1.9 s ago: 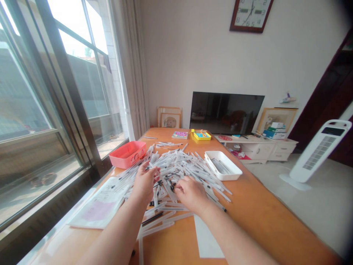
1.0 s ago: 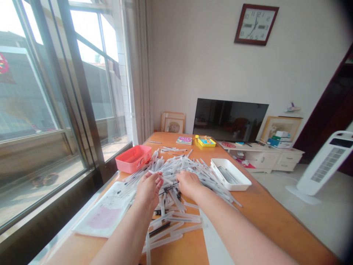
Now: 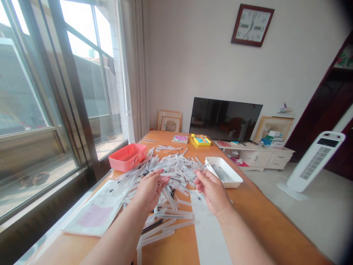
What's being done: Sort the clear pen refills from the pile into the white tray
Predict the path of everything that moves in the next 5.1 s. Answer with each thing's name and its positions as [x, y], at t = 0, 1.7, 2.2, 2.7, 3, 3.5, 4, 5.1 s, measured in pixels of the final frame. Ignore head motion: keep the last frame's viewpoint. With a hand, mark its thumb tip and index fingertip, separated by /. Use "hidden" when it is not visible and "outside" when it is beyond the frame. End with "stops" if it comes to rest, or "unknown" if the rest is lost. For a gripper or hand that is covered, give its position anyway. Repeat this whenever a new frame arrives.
clear pen barrel: [164, 177] hidden [186, 191] [187, 190] [184, 188] [175, 180] [169, 177] [169, 177]
thin pen refill: [201, 172] [200, 175] [190, 185] [188, 187] hidden hidden hidden hidden
right hand: [199, 172]/[196, 173] [201, 173]/[200, 174] [196, 177]/[201, 166] [197, 177]/[198, 168] [196, 182]/[189, 177] [194, 183]/[190, 178] [179, 192]/[172, 190] [184, 194]/[180, 193]

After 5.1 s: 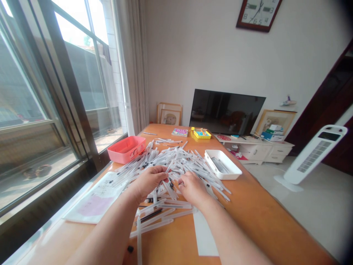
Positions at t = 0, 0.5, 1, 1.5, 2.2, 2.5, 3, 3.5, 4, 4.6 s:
clear pen barrel: [168, 169] [174, 170] [179, 171] [180, 173] [182, 174] stops
small pen tip: [177, 183] [188, 169] [190, 168] [187, 170] hidden hidden hidden hidden hidden hidden
left hand: [170, 175]/[173, 174] [175, 177]/[178, 174] [173, 177]/[178, 173] [173, 178]/[179, 175] [175, 176]/[179, 178] [178, 177]/[182, 179] [178, 178]/[181, 180] [176, 177]/[180, 177] stops
right hand: [183, 185]/[179, 185] [191, 169]/[189, 168] [192, 170]/[191, 169] [190, 172]/[188, 171] [190, 169]/[190, 176] [192, 166]/[195, 180] [191, 169]/[195, 180] [191, 169]/[190, 178] [195, 166]/[191, 176] [192, 166]/[191, 177]

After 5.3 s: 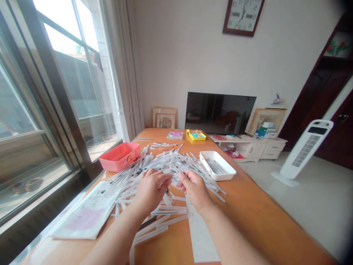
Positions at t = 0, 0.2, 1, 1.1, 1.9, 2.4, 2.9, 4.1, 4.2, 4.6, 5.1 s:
clear pen barrel: [175, 177] [189, 182] [194, 188] [194, 187] [182, 177] [178, 178] [170, 181] [163, 181] [163, 181] [162, 181] [170, 178]
black pen cap: hidden hidden hidden hidden [148, 172] [151, 176] [155, 181] hidden hidden hidden hidden
left hand: [170, 181]/[174, 177] [159, 172]/[159, 167] [158, 195]/[157, 197] [158, 196]/[156, 198] [152, 166]/[150, 171] [155, 167]/[152, 172] [157, 168]/[155, 174] [154, 165]/[154, 179] stops
right hand: [181, 173]/[180, 180] [190, 168]/[189, 175] [196, 167]/[196, 174] [197, 167]/[196, 175] [185, 174]/[187, 176] [183, 175]/[185, 177] [175, 182]/[177, 182] [170, 186]/[169, 189] [170, 186]/[169, 188] [171, 185]/[169, 187] [177, 181]/[174, 181]

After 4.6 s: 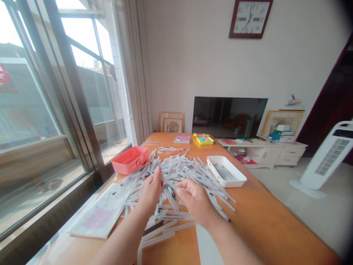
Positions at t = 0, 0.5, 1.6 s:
clear pen barrel: [170, 185] [178, 183] [240, 180]
left hand: [161, 169]/[162, 185] [162, 169]/[163, 184] [175, 184]/[170, 192]
right hand: [178, 190]/[176, 192] [184, 186]/[182, 185] [226, 177]/[222, 177]

